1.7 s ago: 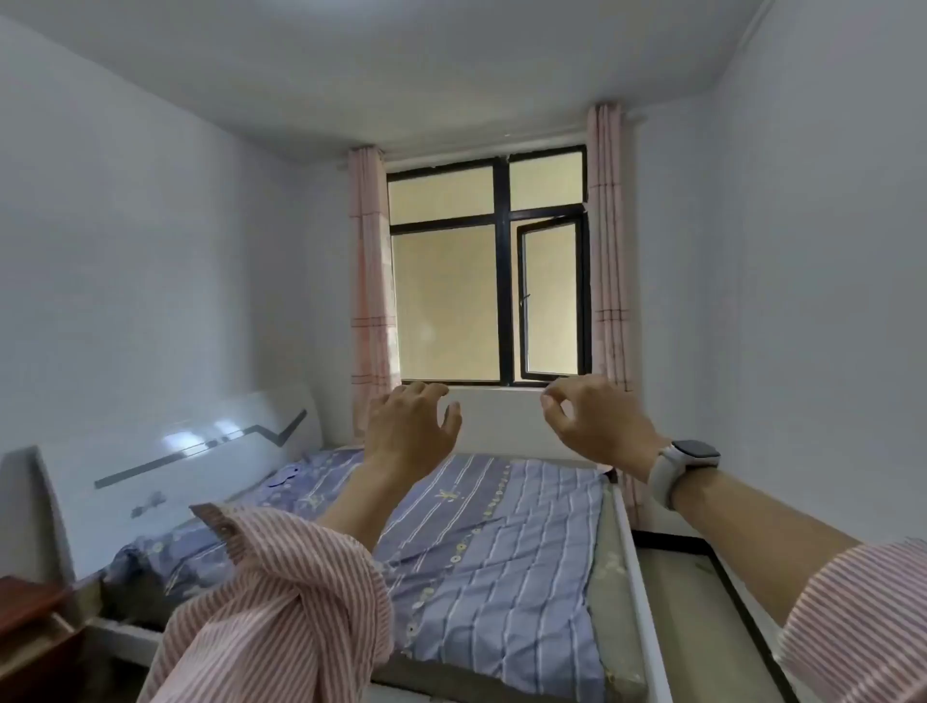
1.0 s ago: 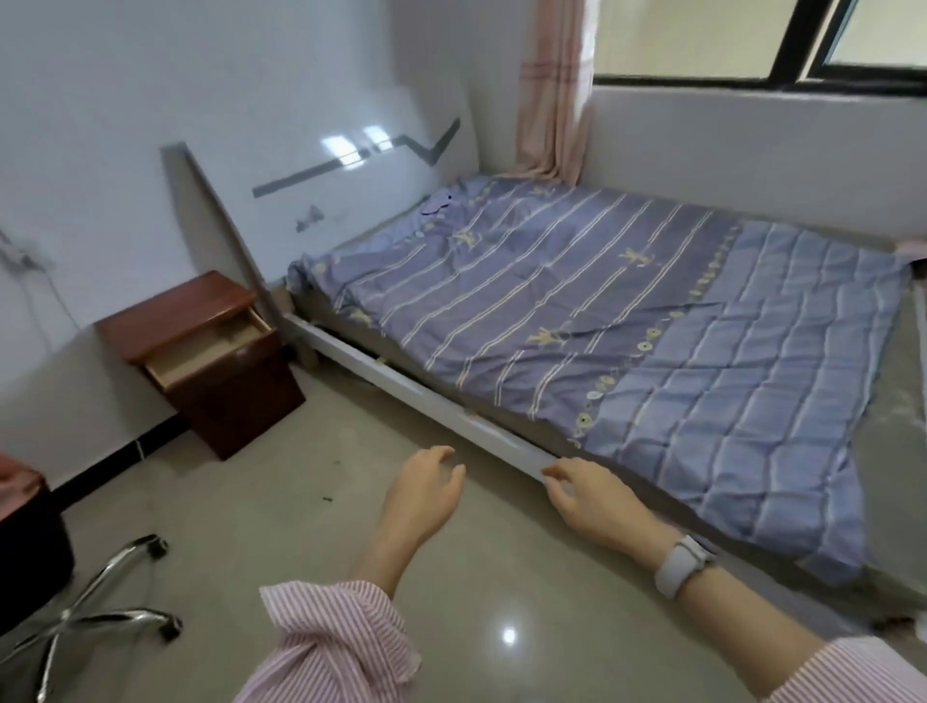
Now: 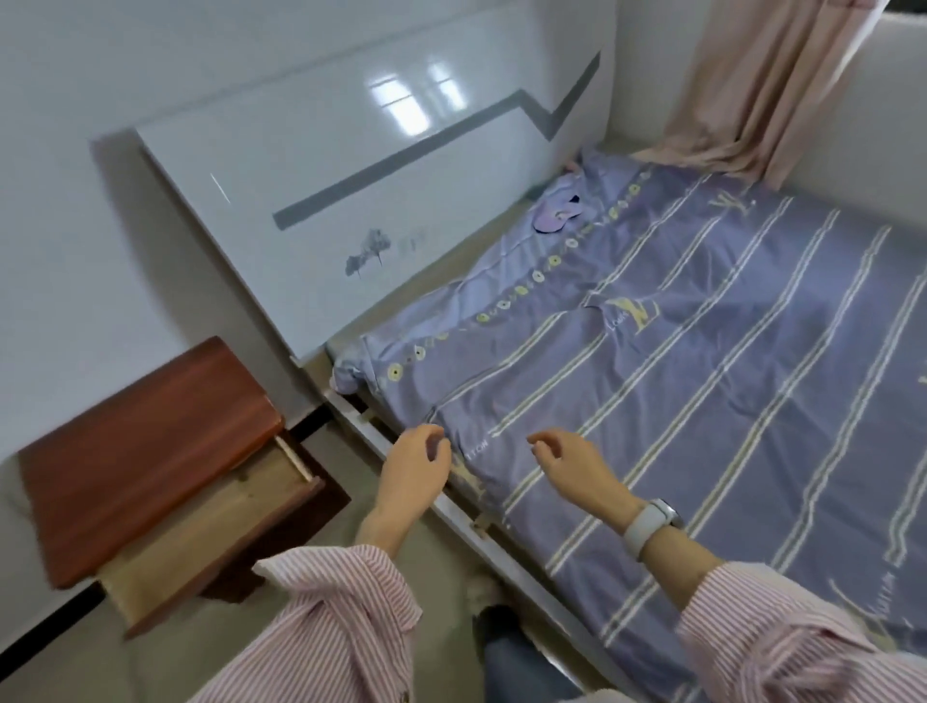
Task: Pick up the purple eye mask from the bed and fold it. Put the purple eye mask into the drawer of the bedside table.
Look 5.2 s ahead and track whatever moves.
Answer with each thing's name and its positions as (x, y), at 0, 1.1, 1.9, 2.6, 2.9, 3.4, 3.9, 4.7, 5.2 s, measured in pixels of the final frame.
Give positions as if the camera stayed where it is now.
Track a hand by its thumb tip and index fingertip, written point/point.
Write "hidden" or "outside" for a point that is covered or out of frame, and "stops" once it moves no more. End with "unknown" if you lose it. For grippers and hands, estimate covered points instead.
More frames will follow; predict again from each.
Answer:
purple eye mask: (558, 210) (558, 210) (529, 224) (467, 296) (486, 318) (461, 350) (414, 348) (164, 487) (124, 529)
left hand: (447, 442)/(446, 432) (501, 274)/(498, 262) (499, 273)/(496, 262) (471, 309)/(479, 301) (481, 309)/(496, 332) (461, 345)/(459, 348) (416, 335)/(418, 351) (199, 468)/(191, 478) (153, 512)/(160, 511)
right hand: (538, 447)/(528, 445) (541, 236)/(553, 232) (538, 245)/(537, 239) (485, 328)/(480, 313) (503, 344)/(506, 341) (486, 353)/(481, 356) (435, 341)/(434, 348) (222, 453)/(211, 461) (184, 490)/(173, 498)

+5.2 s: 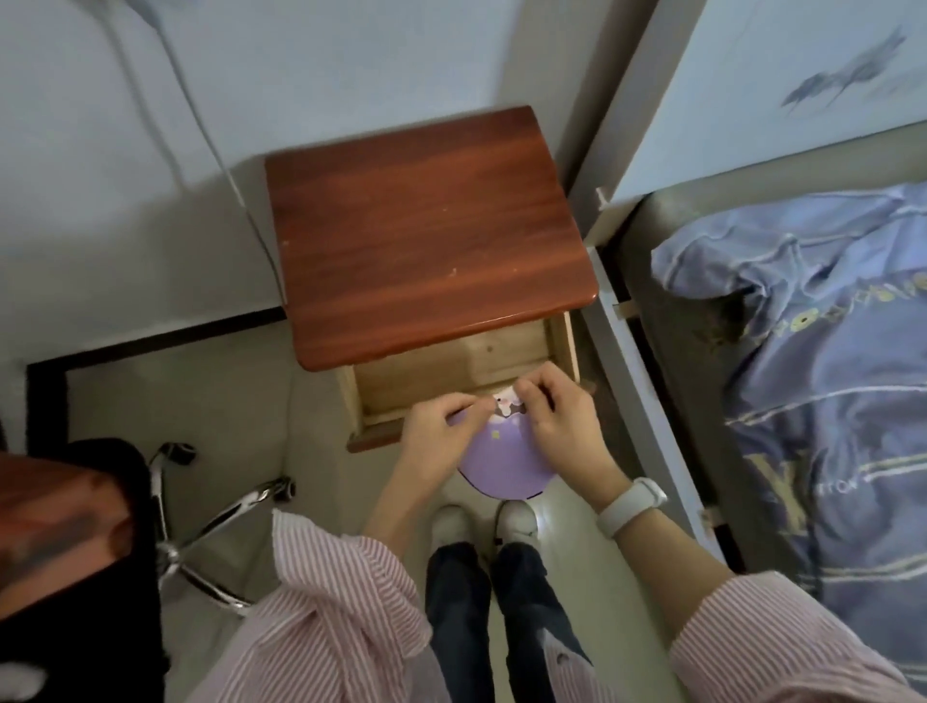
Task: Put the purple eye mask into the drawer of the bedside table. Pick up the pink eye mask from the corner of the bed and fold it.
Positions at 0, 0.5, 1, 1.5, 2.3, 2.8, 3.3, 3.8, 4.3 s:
purple eye mask: (505, 452) (480, 449) (432, 399) (394, 379) (379, 383) (413, 397) hidden hidden hidden
left hand: (485, 396)/(496, 401) (458, 417)/(472, 417) (416, 420)/(424, 417) (384, 440)/(357, 413) (384, 440)/(363, 410) (560, 409)/(553, 375) outside unknown
right hand: (526, 381)/(524, 397) (485, 398)/(489, 410) (470, 408)/(468, 413) (429, 382)/(431, 395) (413, 395)/(432, 370) (658, 439)/(640, 430) outside unknown

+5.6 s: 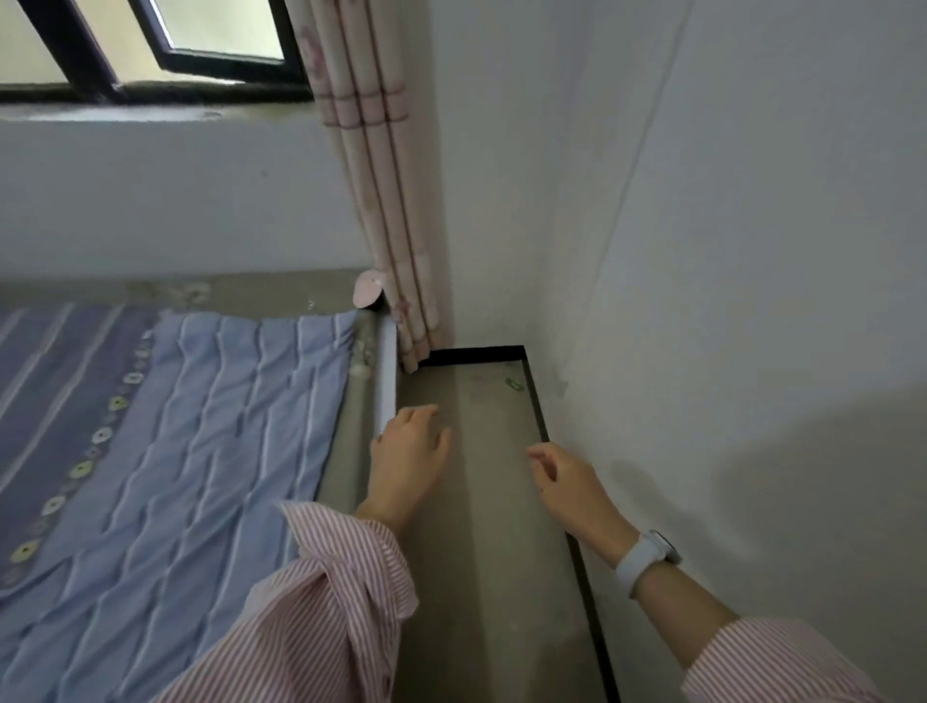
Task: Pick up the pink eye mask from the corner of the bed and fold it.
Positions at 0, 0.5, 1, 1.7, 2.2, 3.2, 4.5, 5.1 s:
pink eye mask: (368, 288) (368, 288) (368, 288) (326, 277) (292, 284) (318, 436) (301, 509) (288, 504)
left hand: (445, 429)/(434, 406) (361, 313)/(346, 308) (321, 344)/(300, 335) (302, 341)/(293, 345) (291, 279)/(268, 296) (310, 453)/(286, 440) (228, 537)/(270, 539) (245, 543)/(283, 541)
right hand: (533, 464)/(522, 454) (432, 304)/(427, 304) (372, 310)/(375, 313) (332, 287)/(330, 286) (332, 284)/(318, 286) (300, 405)/(302, 431) (276, 499)/(283, 502) (264, 471)/(284, 488)

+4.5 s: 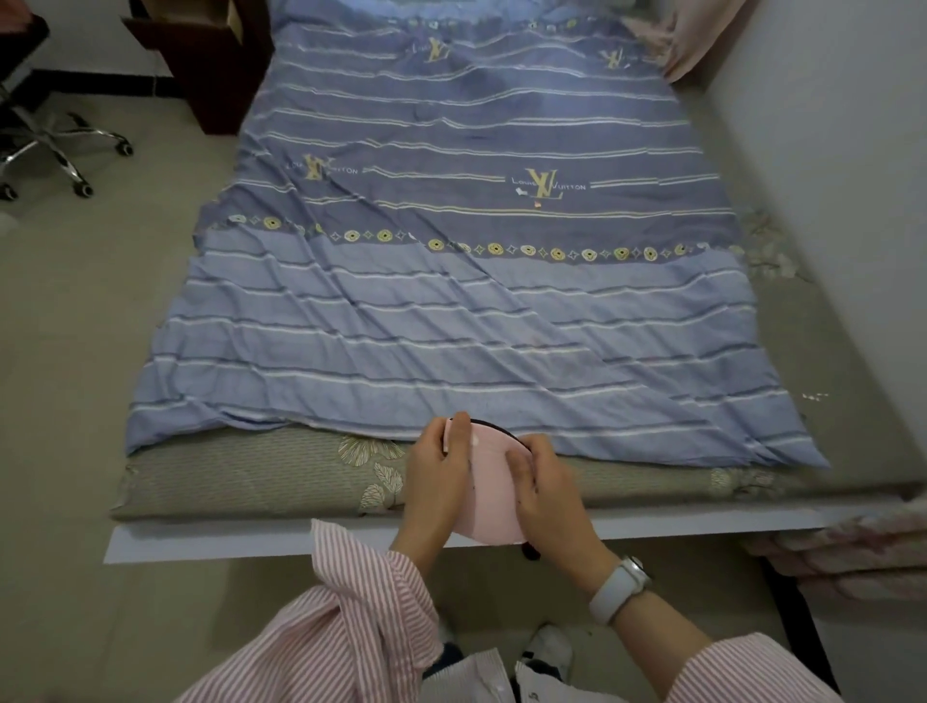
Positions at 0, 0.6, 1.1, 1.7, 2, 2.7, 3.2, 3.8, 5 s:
pink eye mask: (491, 483) (499, 464) (449, 498) (364, 487) (309, 462) outside outside outside outside
left hand: (464, 411)/(464, 450) (462, 426)/(462, 465) (429, 427)/(428, 455) (335, 421)/(347, 433) (273, 407)/(284, 428) outside outside outside outside
right hand: (506, 447)/(505, 454) (538, 425)/(522, 450) (463, 416)/(462, 435) (377, 443)/(377, 463) (318, 416)/(321, 437) (22, 466)/(11, 481) outside outside outside

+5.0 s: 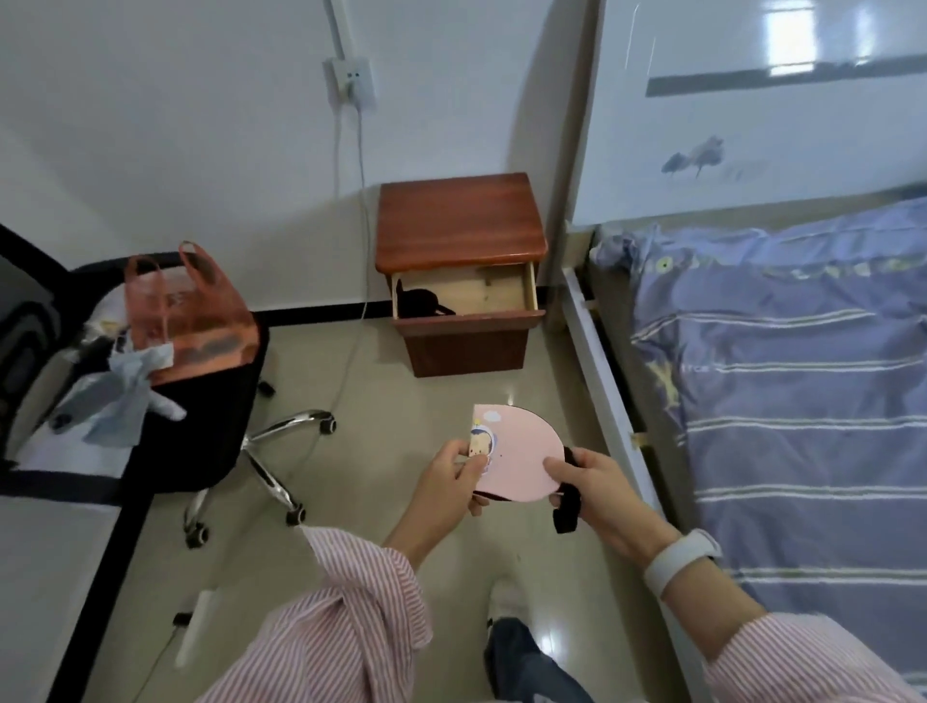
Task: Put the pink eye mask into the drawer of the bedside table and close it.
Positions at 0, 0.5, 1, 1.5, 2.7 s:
pink eye mask: (516, 452) (479, 283) (472, 293) (468, 304) (467, 283)
left hand: (480, 458)/(483, 460) (413, 323)/(403, 321) (433, 305)/(410, 291) (458, 317)/(431, 309) (443, 313)/(434, 298)
right hand: (543, 465)/(538, 467) (494, 293)/(495, 297) (488, 297)/(487, 295) (481, 306)/(489, 305) (495, 301)/(488, 264)

